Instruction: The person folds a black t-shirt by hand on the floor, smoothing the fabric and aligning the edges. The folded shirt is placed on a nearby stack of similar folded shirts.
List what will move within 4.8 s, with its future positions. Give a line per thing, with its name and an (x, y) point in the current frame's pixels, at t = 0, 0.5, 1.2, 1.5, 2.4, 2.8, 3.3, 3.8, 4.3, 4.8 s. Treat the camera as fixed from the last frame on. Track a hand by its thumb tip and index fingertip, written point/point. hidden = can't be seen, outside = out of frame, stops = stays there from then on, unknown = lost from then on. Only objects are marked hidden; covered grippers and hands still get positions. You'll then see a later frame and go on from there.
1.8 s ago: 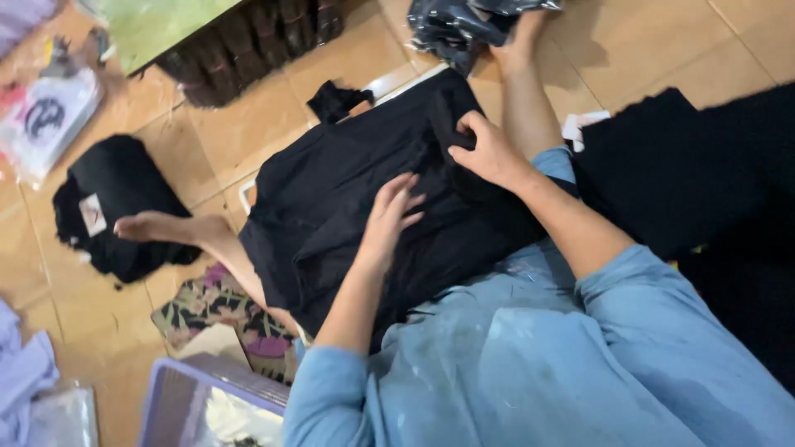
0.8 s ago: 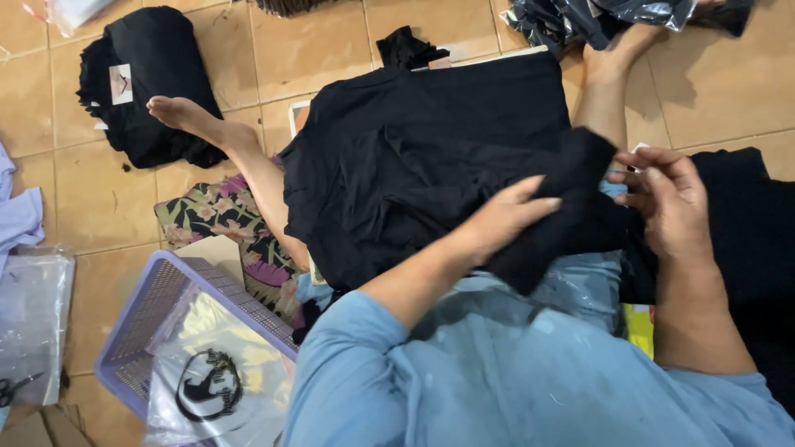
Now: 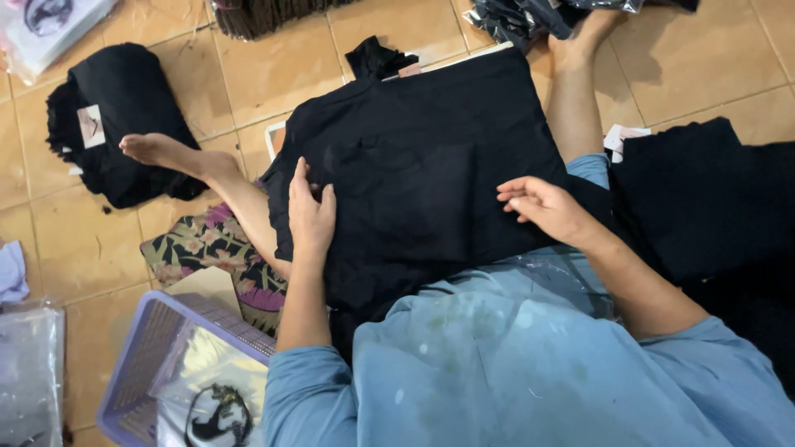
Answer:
black t-shirt: (400, 205) (395, 198) (414, 203) (459, 211) (675, 208) (690, 204) stops
black t-shirt: (416, 109) (416, 109) (416, 109) (416, 109) (416, 109) (416, 109) (416, 109) (416, 109) (416, 109) (415, 203)
left hand: (327, 189)/(299, 160) (337, 202)/(317, 176) (373, 221)/(361, 211) (433, 216)/(418, 182) (398, 175)/(399, 150) (310, 222)/(288, 196) (206, 299)/(174, 288) (341, 273)/(324, 241) (339, 331)/(330, 328) (339, 339)/(334, 343)
right hand: (515, 201)/(503, 185) (465, 205)/(471, 181) (499, 215)/(497, 187) (546, 218)/(549, 188) (746, 251)/(788, 250) (656, 191)/(680, 159) (579, 185)/(575, 162) (539, 210)/(539, 175) (603, 228)/(611, 216) (582, 228)/(582, 219)

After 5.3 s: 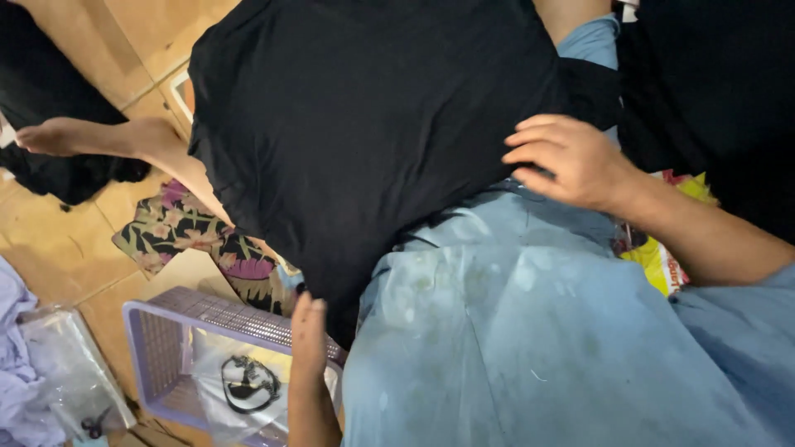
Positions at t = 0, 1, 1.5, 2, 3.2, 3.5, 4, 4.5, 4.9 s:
black t-shirt: (373, 124) (361, 111) (366, 109) (365, 106) (366, 108) (374, 112) (365, 102) stops
left hand: (318, 301)/(320, 283) (296, 324)/(307, 292) (265, 280)/(298, 253) (272, 234)/(305, 212) (283, 241)/(309, 219) (280, 245)/(307, 216) (254, 234)/(277, 229) (261, 232)/(281, 233) (266, 233)/(283, 235)
right hand: (514, 172)/(507, 154) (594, 134)/(566, 114) (616, 74)/(621, 64) (564, 27)/(571, 4) (445, 152)/(440, 156) (352, 288)/(366, 273) (401, 157)/(407, 160) (512, 82)/(512, 49) (516, 60)/(519, 53)

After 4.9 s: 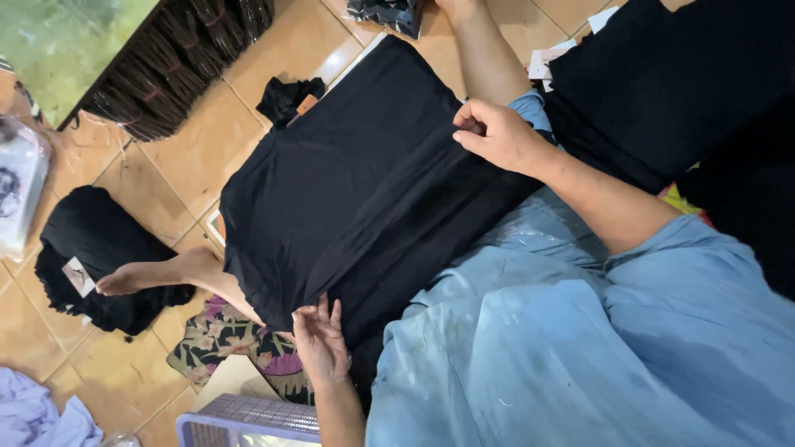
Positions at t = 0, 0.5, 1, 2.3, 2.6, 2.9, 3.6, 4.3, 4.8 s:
black t-shirt: (360, 192) (367, 203) (367, 204) (357, 197) (354, 196) (364, 195) (377, 204) stops
left hand: (294, 315)/(309, 314) (296, 315)/(308, 312) (298, 313)/(309, 307) (334, 293)/(295, 275) (323, 297)/(284, 282) (302, 293)/(270, 274) (232, 196)/(232, 196) (210, 196)/(216, 189) (221, 184)/(224, 187)
right hand: (457, 135)/(459, 130) (444, 150)/(443, 132) (440, 134)/(439, 124) (422, 184)/(408, 136) (422, 186)/(409, 138) (421, 180)/(405, 133) (361, 97)/(353, 72) (355, 96)/(346, 75) (351, 81)/(359, 89)

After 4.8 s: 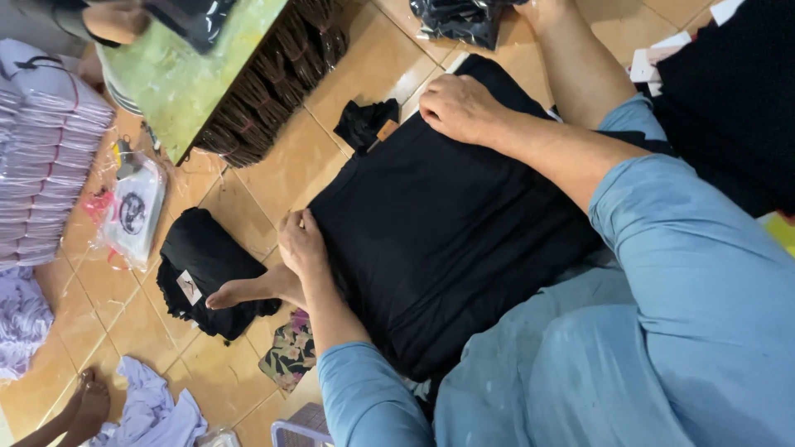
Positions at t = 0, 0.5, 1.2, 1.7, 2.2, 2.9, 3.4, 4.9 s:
black t-shirt: (447, 223) (449, 231) (447, 223) (456, 220) (446, 237) (454, 257) (467, 251) (470, 214)
left hand: (305, 212)/(307, 213) (325, 208)/(320, 210) (308, 242)/(304, 239) (358, 281)/(357, 270) (367, 279)/(364, 272) (371, 282)/(367, 276) (366, 281)/(366, 273) (371, 284)/(364, 280)
right hand: (425, 109)/(432, 117) (396, 159)/(384, 138) (479, 94)/(467, 87) (580, 83)/(569, 76) (368, 189)/(379, 185) (325, 220)/(318, 184) (420, 170)/(403, 87) (599, 146)/(609, 146)

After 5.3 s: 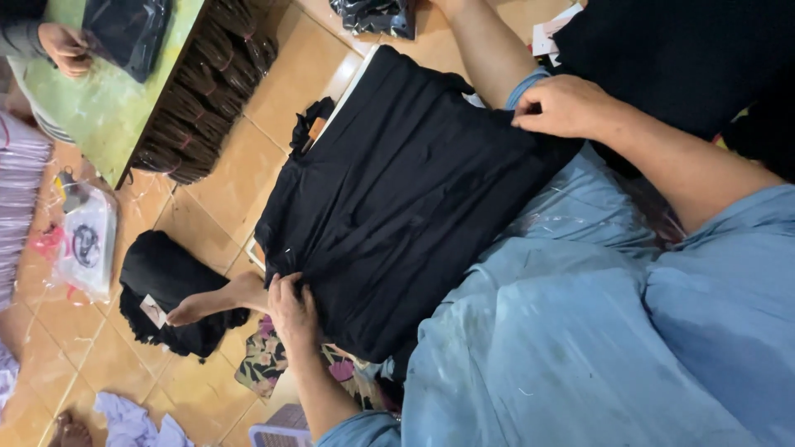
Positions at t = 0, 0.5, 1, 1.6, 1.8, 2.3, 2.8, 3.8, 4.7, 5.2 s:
right hand: (515, 122)/(520, 123) (454, 83)/(443, 72) (456, 87)/(439, 76) (432, 91)/(430, 89) (435, 81)/(428, 80) (493, 75)/(478, 69) (508, 125)/(513, 120) (458, 53)/(456, 26) (442, 71)/(455, 94) (473, 45)/(466, 60)

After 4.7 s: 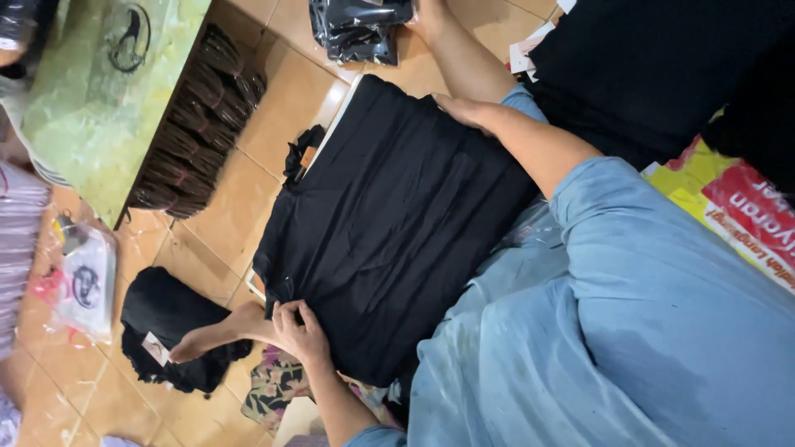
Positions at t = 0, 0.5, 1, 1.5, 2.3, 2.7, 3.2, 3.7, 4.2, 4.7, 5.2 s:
left hand: (301, 302)/(303, 307) (300, 306)/(303, 308) (300, 306)/(303, 308) (300, 307)/(303, 309) (298, 308)/(302, 311) (298, 308)/(303, 310) (304, 303)/(305, 306) (303, 303)/(304, 308) (304, 303)/(304, 306) (301, 299)/(282, 292) (432, 202)/(419, 175)
right hand: (425, 95)/(441, 115) (454, 67)/(450, 81) (446, 106)/(424, 94) (433, 123)/(436, 121) (451, 104)/(448, 99) (449, 107)/(455, 77) (434, 155)/(416, 131) (421, 134)/(399, 107) (402, 182)/(392, 132) (441, 133)/(449, 111) (437, 136)/(447, 110)

